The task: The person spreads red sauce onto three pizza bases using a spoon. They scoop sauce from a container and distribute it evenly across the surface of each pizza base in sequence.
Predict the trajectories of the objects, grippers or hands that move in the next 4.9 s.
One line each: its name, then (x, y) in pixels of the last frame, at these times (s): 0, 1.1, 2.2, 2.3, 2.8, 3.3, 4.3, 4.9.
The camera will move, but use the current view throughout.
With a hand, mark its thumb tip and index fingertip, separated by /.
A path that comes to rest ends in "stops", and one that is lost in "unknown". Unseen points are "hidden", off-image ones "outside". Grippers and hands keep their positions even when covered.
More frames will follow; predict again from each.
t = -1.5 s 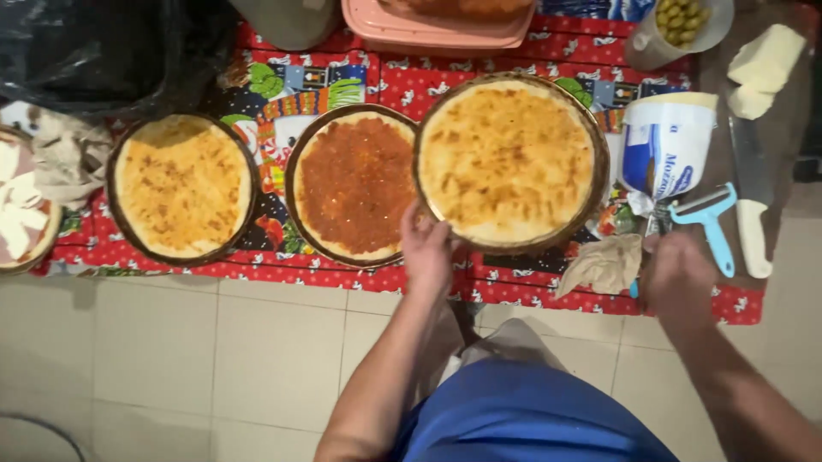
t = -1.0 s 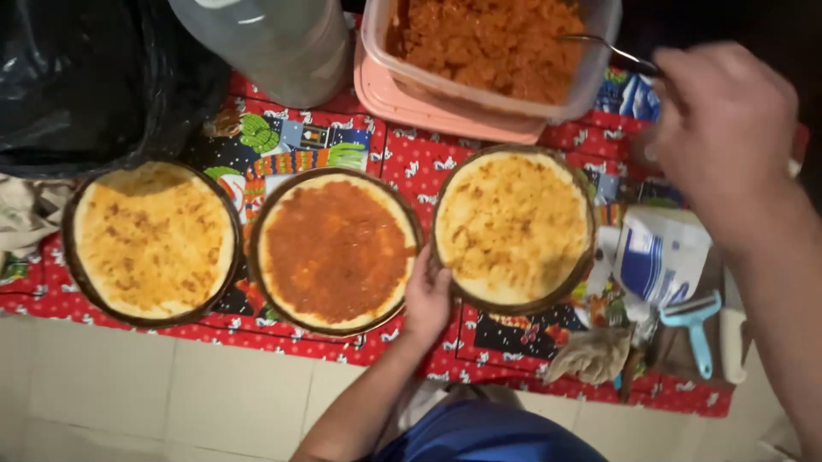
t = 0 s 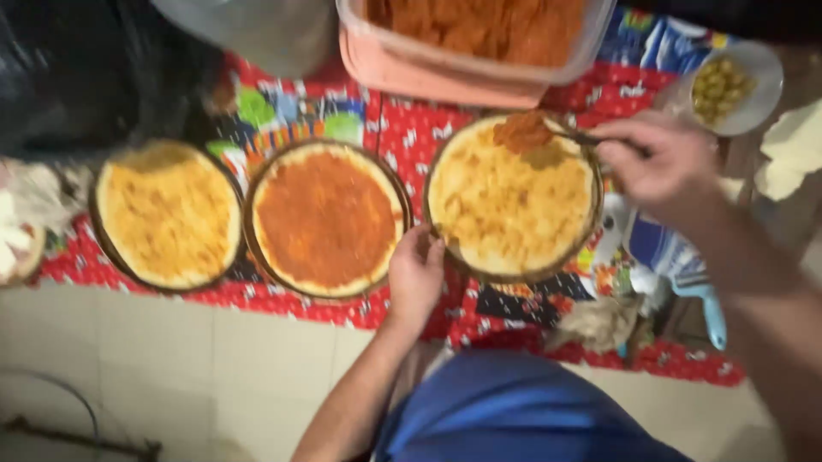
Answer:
metal spoon with dark handle: (572, 135) (530, 29) (550, 37) (570, 55) (543, 179) (512, 215) (510, 218) (486, 214)
left hand: (439, 242)/(431, 228) (466, 70)/(342, 16) (411, 127)/(355, 94) (408, 182)/(363, 150) (438, 249)/(433, 239) (439, 216)/(427, 181) (432, 222)/(420, 189) (432, 224)/(423, 191)
right hand: (606, 147)/(596, 138) (561, 25)/(548, 24) (587, 34)/(576, 34) (616, 62)/(600, 45) (573, 196)/(564, 196) (531, 228)/(531, 222) (531, 238)/(533, 230) (500, 234)/(503, 240)

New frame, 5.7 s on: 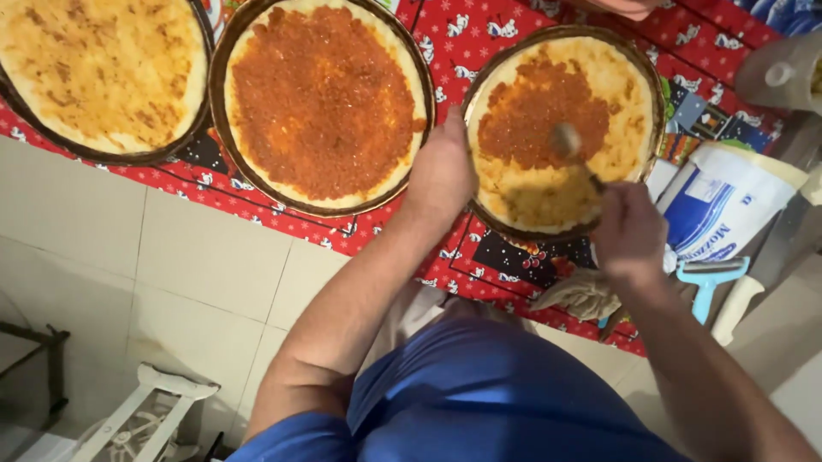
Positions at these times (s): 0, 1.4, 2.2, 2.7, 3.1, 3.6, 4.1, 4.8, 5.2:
pizza base in round metal pan: (563, 132) (556, 147) (559, 144) (559, 140) (558, 136) (562, 136) (578, 130) (595, 111) (581, 131)
metal spoon with dark handle: (584, 167) (537, 194) (525, 181) (553, 146) (523, 184) (542, 180) (670, 116) outside (669, 81)
left hand: (466, 167)/(457, 116) (459, 164)/(449, 118) (447, 169)/(449, 106) (458, 168)/(446, 130) (459, 176)/(448, 138) (467, 166)/(451, 121) (477, 96)/(481, 100) outside (455, 159)/(449, 127)
right hand: (601, 194)/(600, 194) (562, 211)/(562, 205) (554, 203)/(545, 204) (579, 169)/(573, 170) (555, 208)/(551, 201) (559, 199)/(557, 199) (726, 160)/(717, 143) outside (721, 101)/(701, 88)

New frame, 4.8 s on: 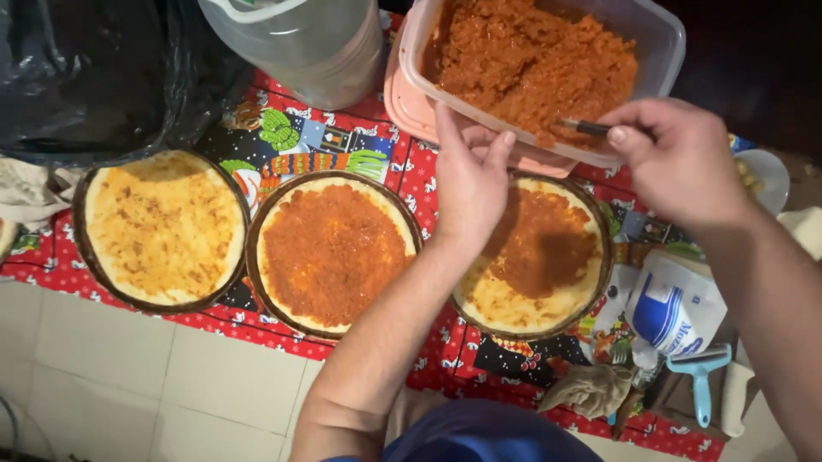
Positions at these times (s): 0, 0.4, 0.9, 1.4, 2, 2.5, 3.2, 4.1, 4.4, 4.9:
metal spoon with dark handle: (578, 124) (583, 228) (502, 281) (524, 284) (537, 230) (536, 256) (524, 273) (559, 246) (514, 299) (531, 279)
left hand: (508, 136)/(460, 102) (437, 289)/(430, 263) (450, 306)/(443, 282) (460, 292)/(449, 278) (443, 294)/(441, 250) (452, 266)/(457, 223) (455, 265)/(463, 232) (451, 276)/(451, 260) (465, 270)/(460, 244) (450, 257)/(456, 253)
right hand: (616, 132)/(601, 133) (621, 241)/(607, 231) (547, 284)/(530, 279) (563, 291)/(552, 290) (569, 244)/(562, 237) (560, 273)/(551, 271) (552, 283)/(548, 284) (591, 265)/(578, 268) (547, 313)/(539, 306) (563, 286)/(555, 291)

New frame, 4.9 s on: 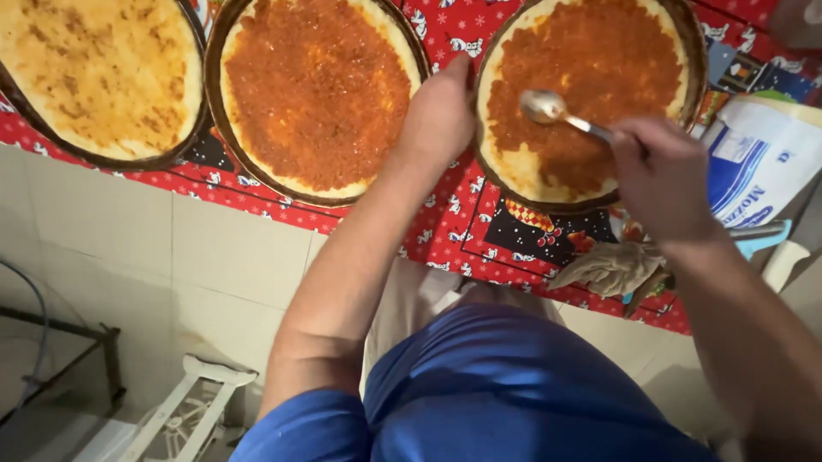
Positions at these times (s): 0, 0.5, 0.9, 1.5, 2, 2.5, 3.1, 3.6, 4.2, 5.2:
pizza base in round metal pan: (588, 98) (598, 100) (590, 106) (583, 98) (589, 101) (583, 110) (582, 117) (575, 115) (566, 114) (555, 133)
metal spoon with dark handle: (574, 122) (557, 118) (623, 114) (566, 152) (552, 124) (555, 170) (549, 176) (539, 115) (621, 79) (527, 178)
left hand: (468, 98)/(477, 92) (485, 120)/(493, 97) (473, 119)/(487, 100) (452, 111)/(467, 102) (479, 146)/(476, 117) (469, 109)/(494, 65) (470, 116)/(484, 92) (467, 139)/(468, 120) (454, 155)/(459, 153) (463, 194)/(452, 187)
right hand: (618, 129)/(605, 138) (606, 116)/(589, 128) (670, 134)/(646, 143) (615, 165)/(600, 149) (608, 147)/(592, 145) (595, 185)/(587, 177) (594, 186)/(577, 174) (572, 137)/(572, 130) (645, 112)/(630, 115) (554, 202)/(550, 197)

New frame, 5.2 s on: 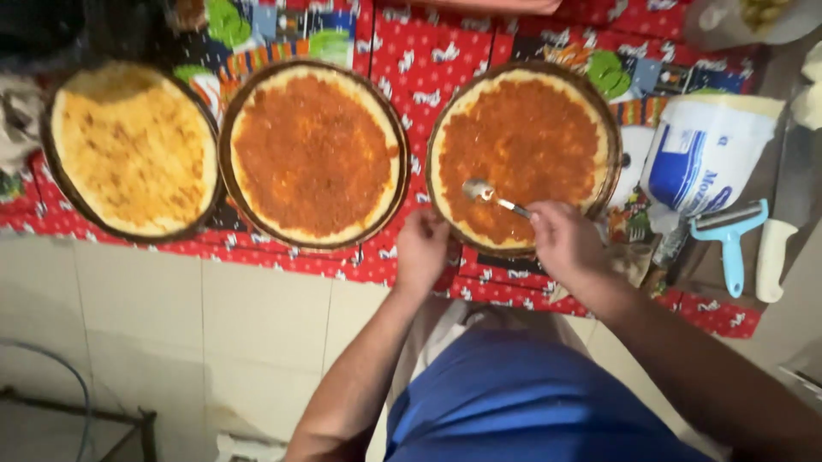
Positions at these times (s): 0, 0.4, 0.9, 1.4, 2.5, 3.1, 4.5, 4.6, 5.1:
pizza base in round metal pan: (523, 159) (525, 164) (530, 167) (520, 168) (274, 179) stops
pizza base in dark round pan: (132, 151) (132, 151) (132, 151) (104, 178) (406, 201) (449, 97) (468, 147) (468, 141) (468, 138)
metal spoon with dark handle: (503, 201) (570, 212) (618, 147) (623, 141) (568, 200) hidden (566, 70) (605, 44) (510, 70)
left hand: (447, 224)/(438, 220) (371, 240)/(380, 250) (343, 254)/(357, 272) (167, 246)/(153, 238) (353, 267)/(326, 231) outside (408, 213)/(396, 214) (410, 214)/(393, 215) (403, 208)/(399, 206)
right hand: (532, 219)/(528, 215) (588, 243)/(585, 250) (613, 155)/(621, 122) (610, 160)/(610, 162) (563, 221)/(571, 221) outside (604, 95)/(595, 83) (627, 63)/(618, 50) (553, 79)/(539, 77)

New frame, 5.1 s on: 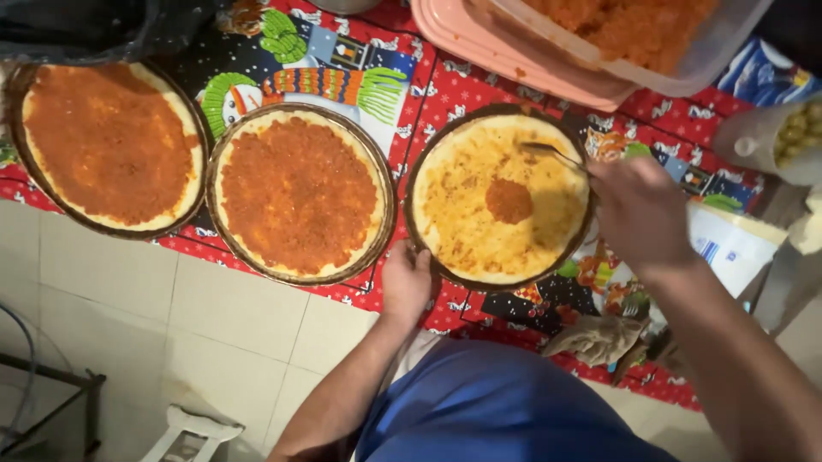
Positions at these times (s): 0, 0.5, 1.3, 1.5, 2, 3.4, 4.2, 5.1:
pizza base in dark round pan: (501, 198) (511, 195) (517, 200) (517, 192) (514, 192) (512, 195) (505, 206) (502, 210)
metal spoon with dark handle: (563, 157) (690, 88) (703, 107) (586, 193) (704, 20) (522, 218) (515, 224) (516, 203)
left hand: (425, 252)/(420, 247) (427, 234)/(422, 225) (433, 238)/(435, 236) (430, 230)/(426, 231) (437, 240)/(430, 226) (437, 236)/(426, 215) (429, 222)/(421, 191) (433, 241)/(424, 206)
right hand: (603, 177)/(588, 169) (738, 132)/(721, 118) (760, 129)/(745, 108) (616, 208)/(609, 202) (747, 49)/(742, 38) (542, 236)/(536, 239) (541, 240)/(535, 235) (541, 225)/(534, 221)

